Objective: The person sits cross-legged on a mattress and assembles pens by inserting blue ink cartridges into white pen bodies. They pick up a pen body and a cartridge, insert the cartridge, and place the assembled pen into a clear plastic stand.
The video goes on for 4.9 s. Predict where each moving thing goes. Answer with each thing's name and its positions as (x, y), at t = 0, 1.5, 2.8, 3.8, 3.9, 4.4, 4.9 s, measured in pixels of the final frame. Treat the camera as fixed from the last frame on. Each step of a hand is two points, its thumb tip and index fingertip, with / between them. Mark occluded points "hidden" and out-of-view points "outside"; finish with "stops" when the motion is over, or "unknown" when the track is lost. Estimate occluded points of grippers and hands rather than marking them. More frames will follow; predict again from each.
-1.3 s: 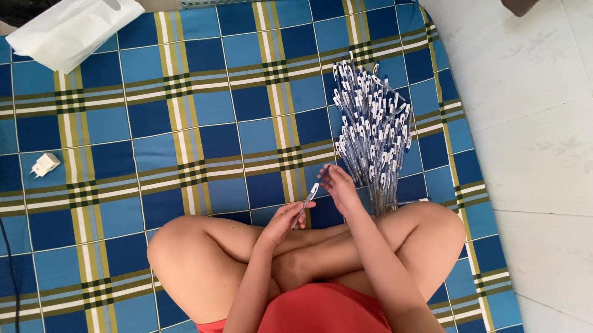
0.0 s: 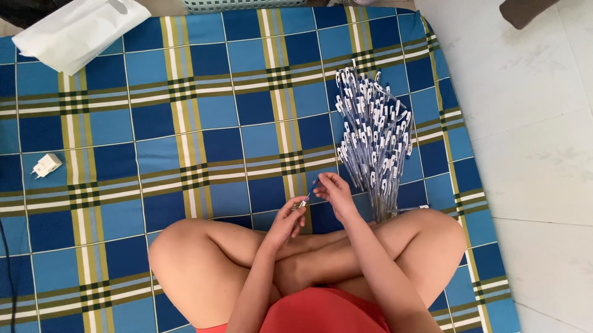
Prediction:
clear pen barrel with white clip: (297, 208) (203, 149) (198, 153) stops
thin blue ink cartridge: (312, 190) (309, 175) (269, 144) stops
left hand: (305, 206)/(309, 196) (208, 159)/(195, 141) (236, 185)/(223, 164) (304, 203)/(309, 202) (304, 203)/(308, 201) (300, 202)/(305, 198) (298, 201)/(304, 197)
right hand: (319, 174)/(318, 178) (316, 177)/(314, 177) (349, 164)/(358, 165) (300, 192)/(300, 191) (304, 188)/(303, 188) (309, 182)/(303, 183) (313, 180)/(306, 175)

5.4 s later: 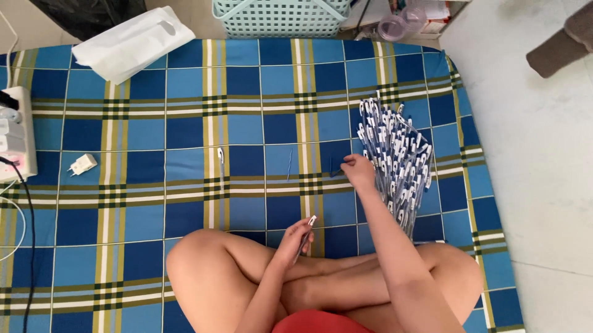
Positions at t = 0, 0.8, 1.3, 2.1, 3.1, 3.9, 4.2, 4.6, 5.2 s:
clear pen barrel with white clip: (305, 237) (302, 225) (266, 217) (217, 159) (218, 168) stops
clear pen barrel with white clip: hidden hidden hidden hidden (359, 190) (349, 217) (338, 216) (327, 217) (317, 231)
thin blue ink cartridge: (289, 165) (289, 165) (289, 165) (289, 165) (289, 165) (282, 162) (280, 185) (287, 199) (288, 203)
thin blue ink cartridge: hidden hidden (319, 174) (294, 164) (287, 163) (285, 162) (282, 185) (289, 199) (290, 203)
left hand: (311, 223)/(316, 216) (305, 229)/(305, 219) (269, 219)/(272, 209) (225, 161)/(216, 154) (223, 162)/(203, 153) (282, 172)/(273, 175) (281, 195)/(278, 202) (292, 211)/(283, 213) (318, 238)/(319, 229)
right hand: (341, 163)/(343, 159) (307, 211)/(303, 213) (325, 173)/(325, 172) (293, 179)/(295, 170) (352, 187)/(358, 185) (348, 214)/(349, 211) (337, 211)/(337, 210) (329, 215)/(329, 213) (323, 206)/(323, 209)

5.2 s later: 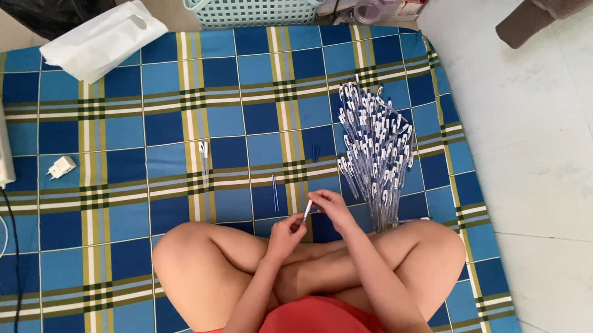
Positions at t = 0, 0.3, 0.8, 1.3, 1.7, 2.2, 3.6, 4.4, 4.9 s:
clear pen barrel with white clip: (304, 217) (303, 218) (298, 218) (295, 219) (292, 217) (290, 216) (233, 204) (198, 156) (196, 151)
blue pen grip tip: hidden (315, 197) (309, 201) (317, 193) (324, 157) (317, 156) stops
thin blue ink cartridge: hidden hidden hidden hidden hidden hidden (298, 193) (279, 196) (278, 194)
left hand: (306, 224)/(307, 216) (304, 224)/(306, 217) (304, 213)/(310, 211) (299, 208)/(308, 224) (302, 211)/(305, 208) (293, 220)/(292, 212) (236, 204)/(235, 201) (213, 160)/(204, 152) (216, 158)/(197, 147)
right hand: (309, 193)/(309, 196) (318, 187)/(313, 193) (310, 191)/(307, 197) (317, 178)/(316, 185) (321, 142)/(329, 148) (296, 198)/(293, 206) (308, 195)/(311, 194) (278, 212)/(286, 211) (338, 184)/(344, 181)

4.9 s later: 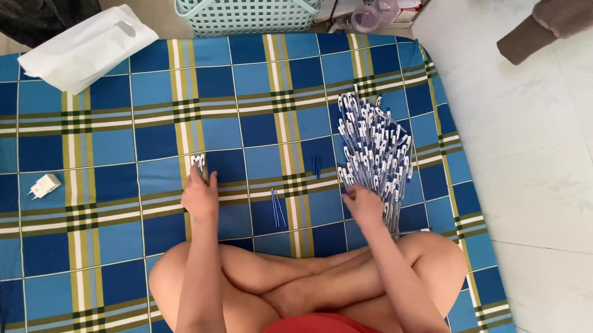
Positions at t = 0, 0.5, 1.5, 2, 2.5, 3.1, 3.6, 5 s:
clear pen barrel with white clip: hidden (343, 195) (302, 236) (300, 236) (300, 236) (298, 232) (293, 235) (208, 176)
blue pen grip tip: hidden hidden (312, 217) (312, 216) (313, 211) (323, 167) stops
left hand: (215, 173)/(195, 162) (283, 215)/(274, 204) (305, 231)/(311, 222) (304, 230)/(309, 221) (305, 231)/(310, 222) (302, 226)/(307, 217) (293, 239)/(296, 232) (213, 181)/(204, 169)
right hand: (342, 197)/(347, 194) (339, 206)/(346, 207) (315, 209)/(310, 206) (311, 209)/(311, 213) (318, 201)/(314, 201) (323, 157)/(328, 158) (297, 210)/(291, 220) (312, 214)/(311, 211)

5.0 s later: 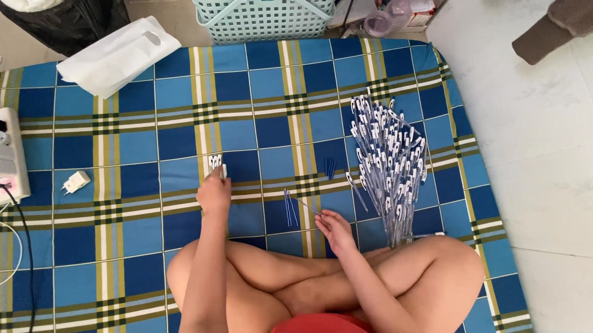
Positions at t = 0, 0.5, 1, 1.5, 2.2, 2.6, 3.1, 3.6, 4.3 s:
clear pen barrel with white clip: (356, 191) (356, 191) (356, 191) (313, 220) (305, 228) (306, 229) (304, 231) (302, 230) (302, 226)
blue pen grip tip: hidden hidden hidden hidden hidden (317, 215) (314, 215) (334, 192) (339, 181)
thin blue ink cartridge: (311, 208) (303, 207) (296, 212) stops
left hand: (228, 179)/(220, 167) (224, 170)/(213, 156) (231, 180)/(213, 168) (311, 223)/(309, 216) (311, 227)/(311, 224) (308, 223)/(315, 223) (312, 221)/(317, 217) (308, 220)/(314, 215) (300, 224)/(295, 228)
right hand: (322, 214)/(322, 211) (315, 215)/(317, 214) (330, 199)/(332, 197) (316, 228)/(315, 217) (308, 215)/(310, 218) (320, 207)/(313, 209) (317, 205)/(311, 210) (337, 179)/(336, 187) (306, 210)/(301, 219)

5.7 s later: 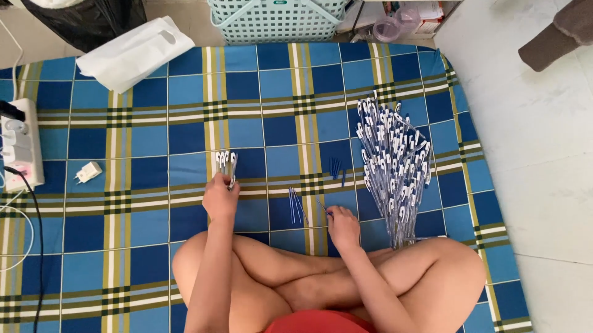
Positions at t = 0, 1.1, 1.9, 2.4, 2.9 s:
clear pen barrel with white clip: (231, 184) (246, 171) stops
thin blue ink cartridge: (323, 207) (318, 227) (317, 214) stops
left hand: (235, 182)/(227, 180) (316, 242)/(316, 244) (306, 220)/(308, 216) stops

